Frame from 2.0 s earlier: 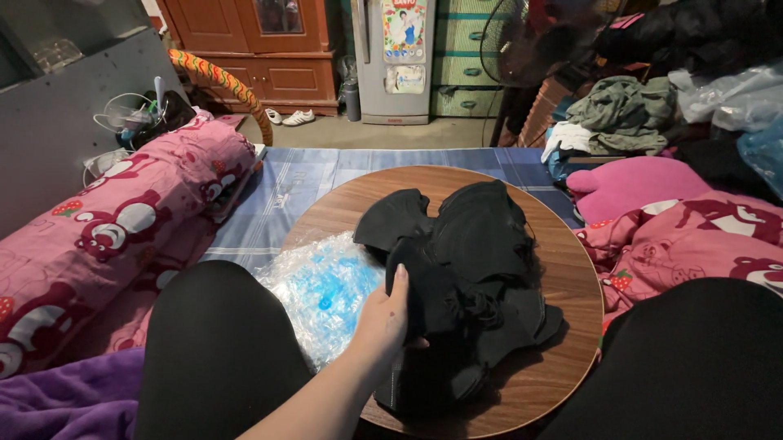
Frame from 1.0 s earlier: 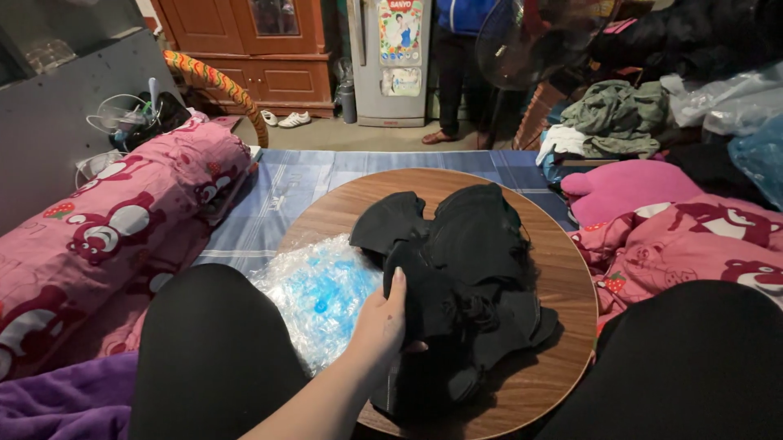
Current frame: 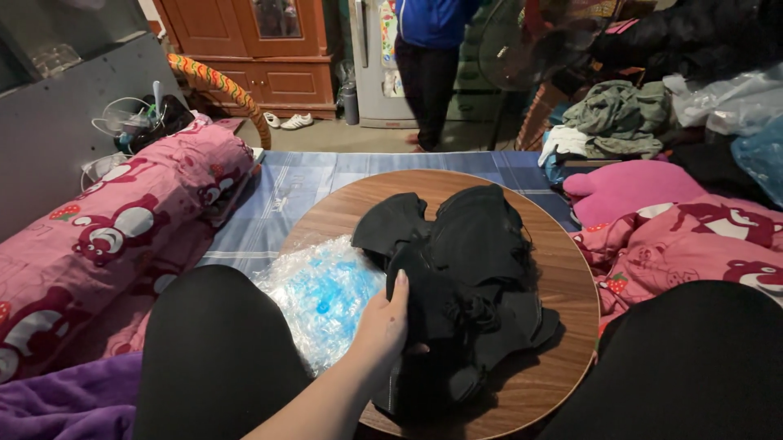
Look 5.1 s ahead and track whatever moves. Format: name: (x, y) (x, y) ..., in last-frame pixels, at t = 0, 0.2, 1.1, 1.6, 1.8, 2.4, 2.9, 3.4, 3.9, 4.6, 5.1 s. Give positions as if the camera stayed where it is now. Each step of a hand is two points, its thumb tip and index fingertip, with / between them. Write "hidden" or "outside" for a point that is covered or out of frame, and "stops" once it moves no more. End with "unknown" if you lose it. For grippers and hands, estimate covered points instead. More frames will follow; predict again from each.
stack of black face masks: (425, 296) (425, 295) (423, 295) (420, 293) (423, 293) (412, 278) (416, 290) hidden hidden (446, 302) (446, 305)
black face mask: (514, 325) (514, 325) (503, 336) (515, 307) (518, 285) (453, 308) (460, 296) (450, 296) (451, 288) hidden hidden
left hand: (403, 269)/(424, 295) (400, 267)/(423, 294) (400, 269)/(422, 297) (400, 269)/(425, 295) (403, 270)/(425, 292) (424, 270)/(433, 304) (427, 273)/(444, 296) (396, 264)/(444, 278) (390, 264)/(435, 270) (441, 292)/(448, 306) (438, 302)/(441, 317)
right hand: (531, 51)/(517, 50) (530, 89)/(516, 89) (496, 316)/(516, 307) (525, 273)/(532, 282) (534, 250)/(542, 261) (428, 302)/(436, 308) (463, 269)/(469, 266) (452, 267)/(452, 257) (506, 236)/(504, 229) (447, 269)/(452, 253) (429, 292)/(444, 255)

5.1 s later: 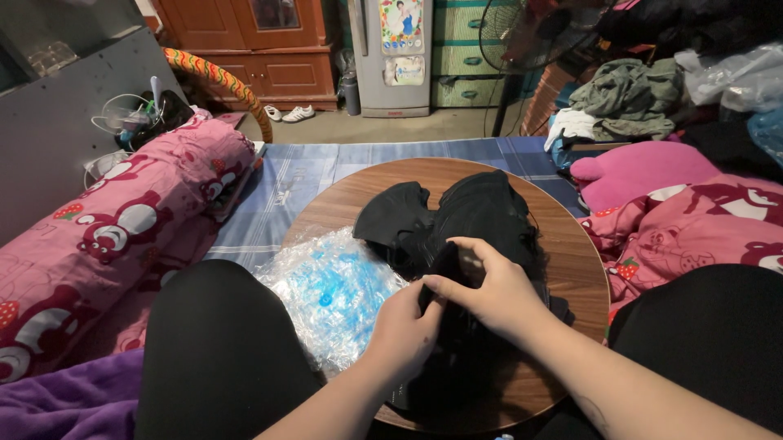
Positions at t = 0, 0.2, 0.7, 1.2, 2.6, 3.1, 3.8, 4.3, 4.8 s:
stack of black face masks: (448, 296) (450, 300) (448, 312) (431, 281) (408, 276) (407, 279) (403, 265) (423, 279) (443, 292)
black face mask: hidden hidden hidden hidden (531, 311) (451, 281) (455, 280) (440, 275) hidden
left hand: (440, 292)/(444, 308) (437, 299)/(440, 309) (437, 293)/(439, 317) (420, 268)/(427, 302) (382, 257)/(405, 280) (398, 257)/(426, 281) (417, 259)/(433, 285) (380, 253)/(432, 263) (436, 263)/(451, 284)
right hand: (430, 283)/(445, 245) (428, 283)/(447, 243) (431, 280)/(430, 254) (438, 286)/(445, 241) (522, 262)/(535, 257) (459, 250)/(464, 246) (457, 259)/(465, 241) (461, 246)/(460, 234) (447, 262)/(446, 251)

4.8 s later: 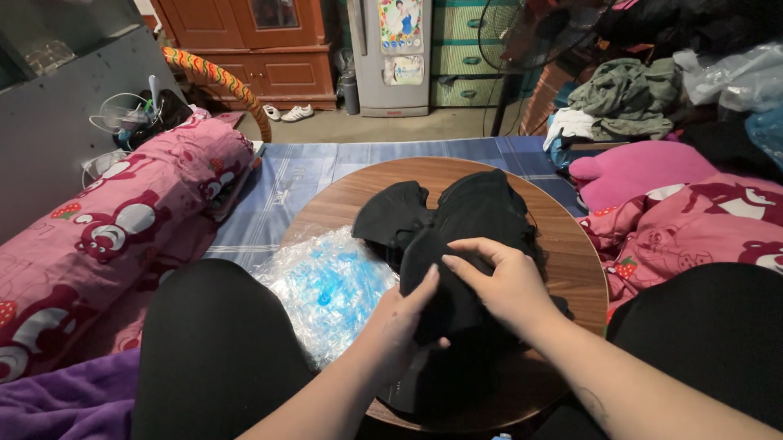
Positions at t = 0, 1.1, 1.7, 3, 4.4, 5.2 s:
stack of black face masks: (443, 291) (442, 300) (404, 260) (329, 246) (391, 269) (395, 271)
pile of black face masks: (440, 379) (440, 379) (440, 379) (473, 266) (478, 294) (478, 294)
black face mask: hidden hidden hidden hidden (459, 268) (435, 247)
left hand: (436, 262)/(451, 282) (442, 294)/(443, 309) (386, 238)/(398, 278) (305, 230)/(321, 248) (376, 251)/(398, 275) (388, 250)/(421, 264)
right hand: (447, 261)/(446, 250) (432, 285)/(426, 249) (448, 282)/(460, 264) (480, 278)/(508, 271) (463, 288)/(478, 268) (449, 265)/(463, 245)

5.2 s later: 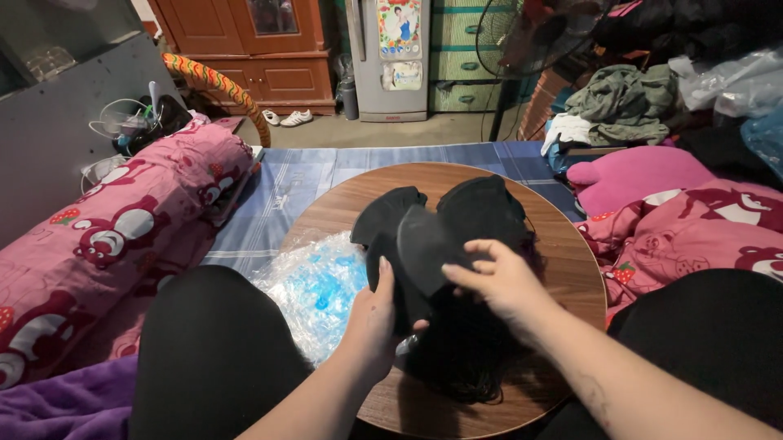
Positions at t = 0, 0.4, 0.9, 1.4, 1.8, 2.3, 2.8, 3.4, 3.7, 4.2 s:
stack of black face masks: (394, 276) (409, 284) (409, 280) (430, 290) (446, 298) (438, 306) (409, 279) (402, 281) (402, 281) (409, 285)
black face mask: (433, 252) (422, 267) (461, 272) (444, 298) hidden hidden hidden hidden hidden hidden
black face mask: hidden hidden hidden hidden hidden hidden hidden (471, 278) (471, 280) (491, 298)
left hand: (387, 256)/(420, 269) (408, 267)/(421, 285) (409, 257)/(436, 285) (407, 254)/(452, 289) (442, 284)/(444, 304) (444, 287)/(443, 312) (394, 258)/(409, 275) (381, 260)/(404, 283) (381, 261)/(402, 285) (391, 263)/(409, 288)
right hand: (448, 270)/(462, 251) (449, 266)/(467, 265) (478, 233)/(476, 238) (445, 263)/(451, 269) (449, 254)/(442, 238) (428, 282)/(416, 259) (457, 296)/(457, 270) (460, 306)/(455, 253) (461, 304)/(462, 253) (501, 243)/(507, 240)

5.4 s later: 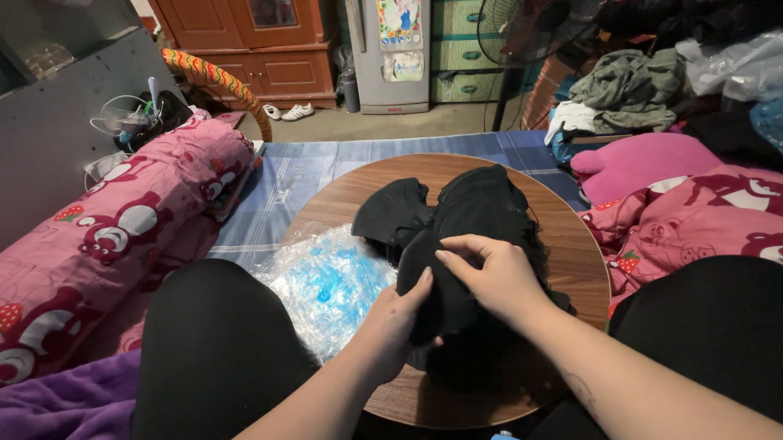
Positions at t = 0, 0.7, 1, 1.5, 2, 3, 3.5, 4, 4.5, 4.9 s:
stack of black face masks: (428, 293) (437, 298) (441, 303) (414, 270) (400, 274) (398, 267) (418, 279) (438, 291) (437, 296) (428, 272)
black face mask: hidden hidden hidden hidden (481, 292) (447, 269) (438, 283) hidden hidden hidden
left hand: (433, 267)/(444, 287) (436, 277)/(439, 296) (438, 280)/(442, 303) (389, 250)/(408, 264) (382, 255)/(400, 274) (399, 247)/(429, 269) (400, 242)/(445, 278) (432, 266)/(440, 285) (441, 280)/(426, 315) (421, 258)/(424, 293)
right hand: (441, 256)/(440, 247) (433, 264)/(428, 231) (434, 276)/(428, 248) (463, 273)/(461, 265) (477, 303)/(495, 259) (457, 244)/(457, 229) (440, 259)/(441, 247) (440, 259)/(437, 240) (429, 270)/(417, 246) (434, 274)/(432, 229)

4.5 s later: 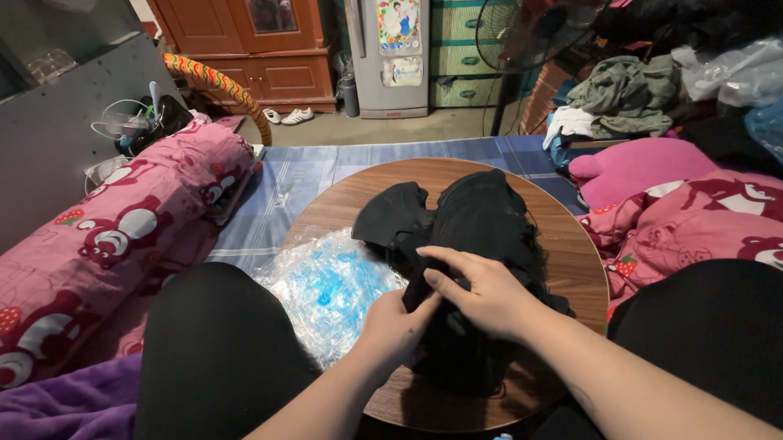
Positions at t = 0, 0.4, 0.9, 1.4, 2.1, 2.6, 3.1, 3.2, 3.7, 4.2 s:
stack of black face masks: (438, 301) (429, 276) (401, 266) (409, 274) (412, 278) (420, 286) (429, 294) (429, 294) (435, 294) (440, 305)
black face mask: hidden hidden (488, 304) (483, 295) (493, 278) (444, 277) (439, 284) (440, 284) hidden hidden
left hand: (442, 284)/(428, 319) (422, 262)/(425, 297) (380, 244)/(405, 268) (392, 255)/(410, 280) (393, 255)/(410, 286) (390, 246)/(445, 282) (423, 253)/(450, 289) (431, 264)/(443, 287) (433, 270)/(436, 293) (442, 281)/(441, 312)
right hand: (430, 274)/(418, 251) (435, 278)/(433, 234) (459, 279)/(465, 262) (475, 306)/(485, 257) (509, 216)/(513, 213) (452, 247)/(451, 241) (445, 260)/(445, 252) (445, 261)/(446, 254) (439, 264)/(438, 247) (430, 278)/(419, 253)

